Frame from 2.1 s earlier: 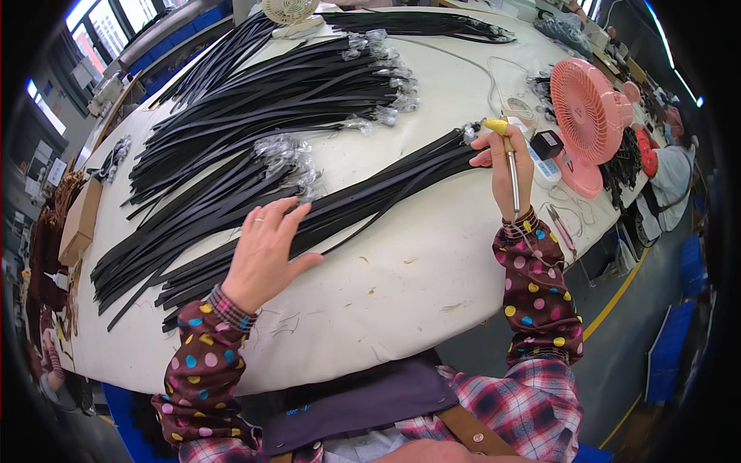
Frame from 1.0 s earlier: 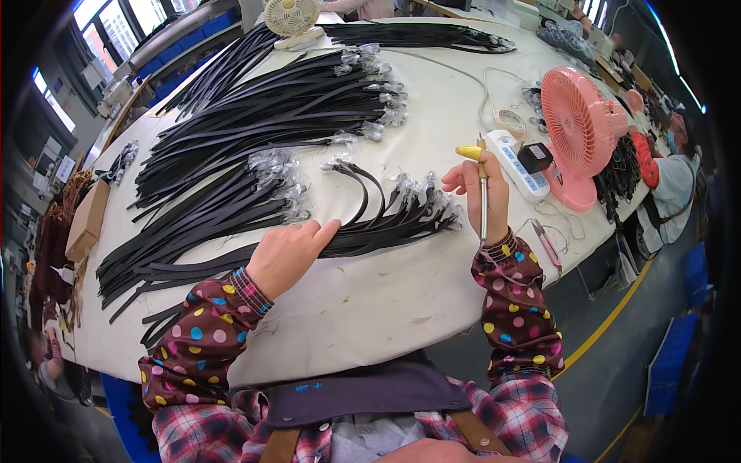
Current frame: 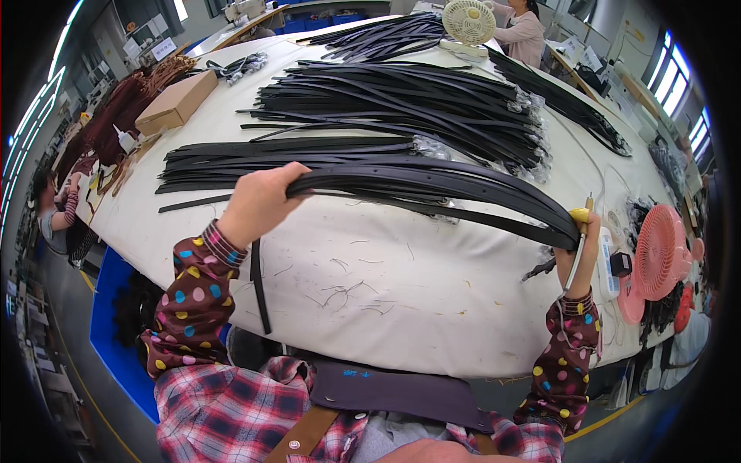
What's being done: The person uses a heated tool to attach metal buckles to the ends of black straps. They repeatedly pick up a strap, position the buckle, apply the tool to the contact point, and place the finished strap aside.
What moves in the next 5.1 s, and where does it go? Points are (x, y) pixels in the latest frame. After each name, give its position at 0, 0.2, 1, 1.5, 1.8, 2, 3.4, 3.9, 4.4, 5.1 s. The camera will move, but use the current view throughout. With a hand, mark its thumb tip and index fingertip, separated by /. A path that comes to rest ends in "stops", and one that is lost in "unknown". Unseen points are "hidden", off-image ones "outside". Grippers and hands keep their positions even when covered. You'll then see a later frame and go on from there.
heated tool with metal handle and cord: (580, 243) (590, 238) (591, 266) (606, 270) (600, 265) (608, 269) (547, 221) (525, 229) (517, 207) (562, 244)
small bundle of black straps: (405, 183) (359, 185) (395, 244) (386, 188) (387, 248) (413, 248) (422, 83) hidden hidden hidden
black strap with metal clasp: hidden hidden hidden hidden hidden hidden (401, 138) (392, 136) (404, 186) (393, 213)
left hand: (307, 193)/(305, 176) (210, 179)/(211, 164) (417, 278)/(435, 218) (322, 189)/(337, 162) (275, 215)/(286, 178) (364, 275)/(380, 193) (342, 74)/(347, 66) (369, 130)/(377, 122) (408, 175)/(429, 159) (318, 211)/(323, 192)
right hand: (554, 230)/(574, 215) (563, 229)/(579, 211) (572, 265)/(580, 252) (591, 256)/(601, 243) (602, 248)/(595, 246) (589, 256)/(598, 243) (528, 217)/(540, 198) (510, 222)/(519, 208) (496, 192)/(506, 180) (546, 223)/(554, 221)

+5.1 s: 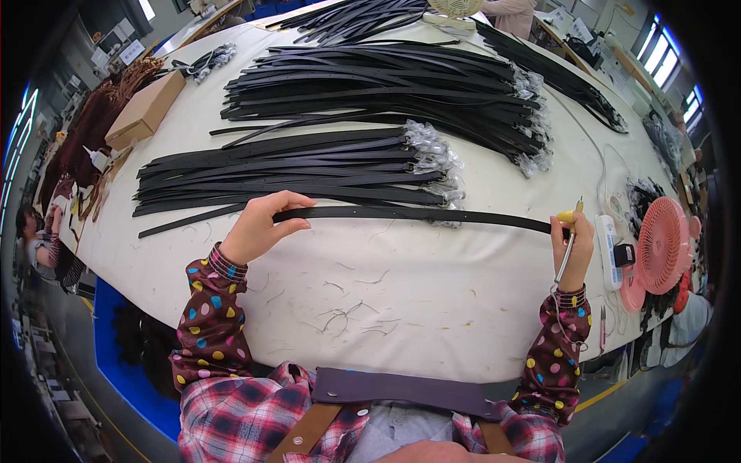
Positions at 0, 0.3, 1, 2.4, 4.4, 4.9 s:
heated tool with metal handle and cord: (570, 243) (553, 247) (544, 253) (566, 247) (581, 246) (588, 248)
black strap with metal clasp: (388, 213) (387, 232) (392, 247) (416, 194) (479, 67) (441, 54)
left hand: (306, 227)/(309, 204) (305, 232)/(307, 219) (382, 248)/(380, 233) (386, 191)/(388, 184) outside outside
right hand: (553, 220)/(562, 219) (538, 226)/(548, 225) (528, 233)/(538, 234) (550, 224)/(562, 224) (572, 217)/(578, 224) (581, 217)/(587, 222)

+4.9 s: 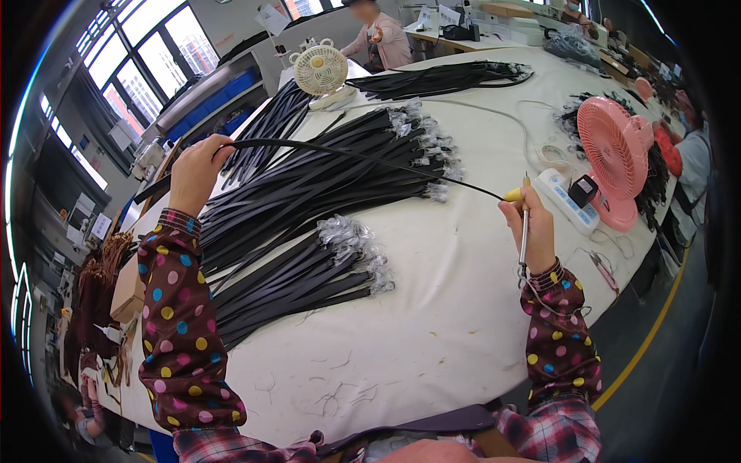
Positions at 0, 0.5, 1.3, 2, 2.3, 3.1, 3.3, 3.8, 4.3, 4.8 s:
heated tool with metal handle and cord: (524, 223) (508, 216) (522, 240) (529, 246) (528, 249) (515, 252) (509, 254) (493, 266) (471, 260) (471, 287)
black strap with metal clasp: (318, 148) (395, 75) (345, 181) (307, 21) (438, 72) (438, 72) (438, 72) (438, 72) (438, 72) hidden
left hand: (229, 148)/(224, 144) (368, 264)/(360, 236) (369, 253)/(363, 249) (317, 48)/(287, 29) (334, 94)/(304, 70) (334, 372)/(345, 346) outside/(339, 444) (346, 436)/(352, 436) (347, 419)/(343, 412) (351, 415)/(346, 408)
right hand: (499, 204)/(510, 202) (469, 189)/(480, 186) (497, 211)/(503, 206) (514, 222)/(517, 216) (506, 227)/(510, 224) (491, 237)/(496, 230) (486, 239)/(490, 232) (467, 253)/(471, 245) (453, 250)/(457, 241) (450, 282)/(448, 270)

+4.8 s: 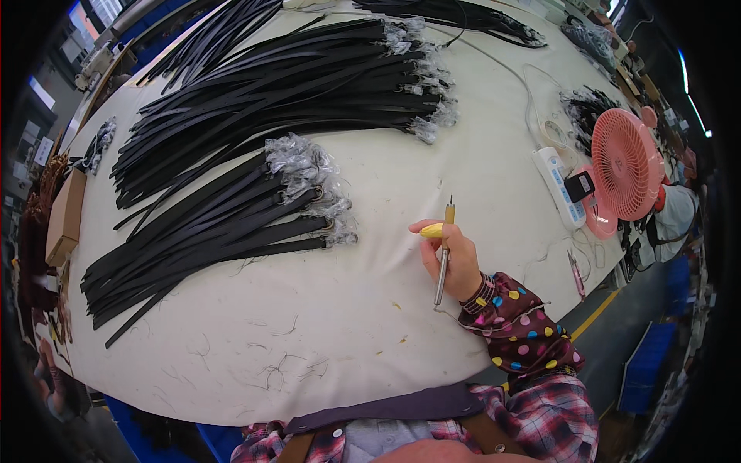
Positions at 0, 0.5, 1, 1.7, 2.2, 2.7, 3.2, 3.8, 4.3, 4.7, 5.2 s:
heated tool with metal handle and cord: (445, 253) (446, 241) (432, 219) (442, 232) (450, 219) (436, 239) (407, 245) (377, 230) (381, 276) (383, 286) (391, 285)
pile of black straps with wrapped clasps: (203, 226) (203, 226) (203, 226) (198, 234) (176, 268) (196, 244) stops
black strap with metal clasp: hidden hidden hidden hidden hidden hidden (229, 274) (217, 264) (214, 328) (214, 340) (216, 330)
left hand: (287, 359)/(281, 349) (302, 368)/(296, 358) (271, 416)/(278, 403) (265, 235)/(242, 175) (302, 248)/(273, 194) (320, 283)/(312, 277) (309, 261)/(301, 247) (281, 252)/(272, 246) (286, 304)/(282, 299) (288, 301)/(288, 293) (300, 315)/(298, 303)
right hand: (419, 240)/(421, 228) (424, 231)/(428, 218) (413, 212)/(414, 200) (423, 221)/(427, 211) (436, 206)/(435, 196) (419, 229)/(418, 219) (380, 251)/(387, 230) (357, 231)/(360, 215) (354, 283)/(355, 265) (365, 289)/(367, 276) (381, 279)/(372, 278)

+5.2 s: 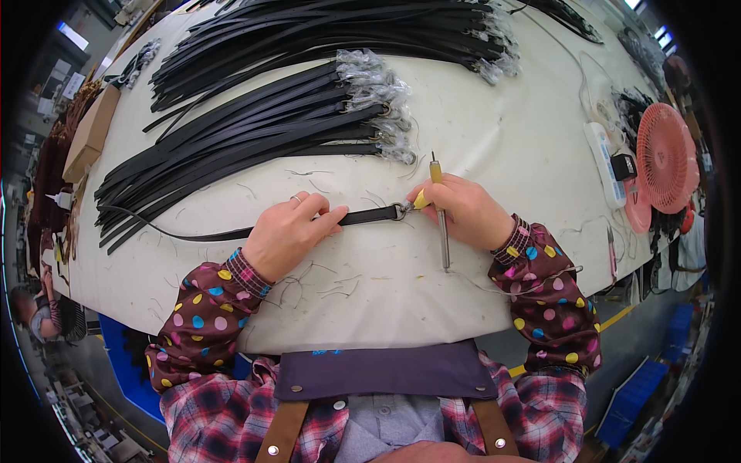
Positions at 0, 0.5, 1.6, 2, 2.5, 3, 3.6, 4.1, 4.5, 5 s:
heated tool with metal handle and cord: (441, 214) (438, 211) (444, 213) (464, 198) (455, 196) stops
black strap with metal clasp: (237, 234) (240, 231) (259, 240) (207, 254) stops
left hand: (335, 232)/(338, 216) (346, 222)/(345, 215) (388, 224)/(381, 213) (379, 208)/(369, 208) (379, 208)/(370, 207) (380, 208)/(371, 206) (380, 206)/(371, 206) (381, 206)/(372, 206) (380, 203)/(370, 203) (376, 195)/(369, 198)
right hand: (430, 208)/(424, 202) (429, 201)/(418, 191) (429, 200)/(419, 189) (410, 204)/(405, 197) (404, 211)/(415, 200) (402, 213)/(415, 203) (401, 211)/(416, 202) (400, 213)/(415, 203) (403, 208)/(417, 201) (399, 207)/(416, 198)

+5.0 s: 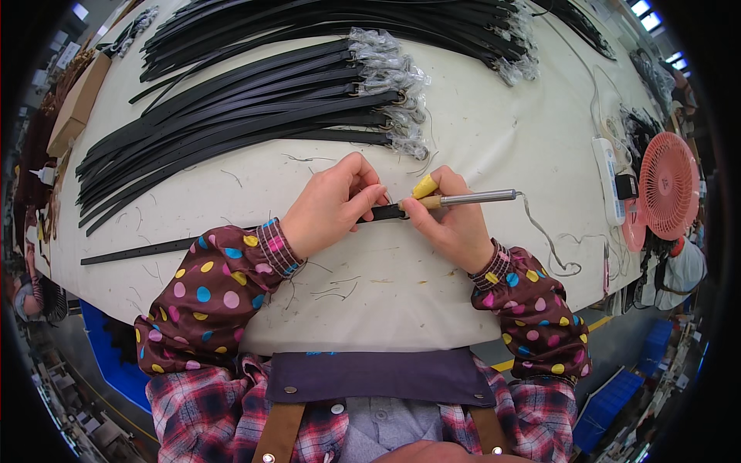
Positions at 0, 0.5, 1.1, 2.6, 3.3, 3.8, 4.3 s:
heated tool with metal handle and cord: (463, 199) (461, 199) (477, 200) (486, 204) (466, 211) stops
left hand: (381, 189)/(373, 191) (382, 189)/(372, 191) (373, 216)/(358, 199) (390, 225)/(389, 210) (386, 202)/(375, 199) stops
right hand: (404, 204)/(423, 196) (403, 206)/(423, 197) (412, 200)/(430, 192) (427, 203)/(441, 198) (409, 214)/(424, 206) unknown

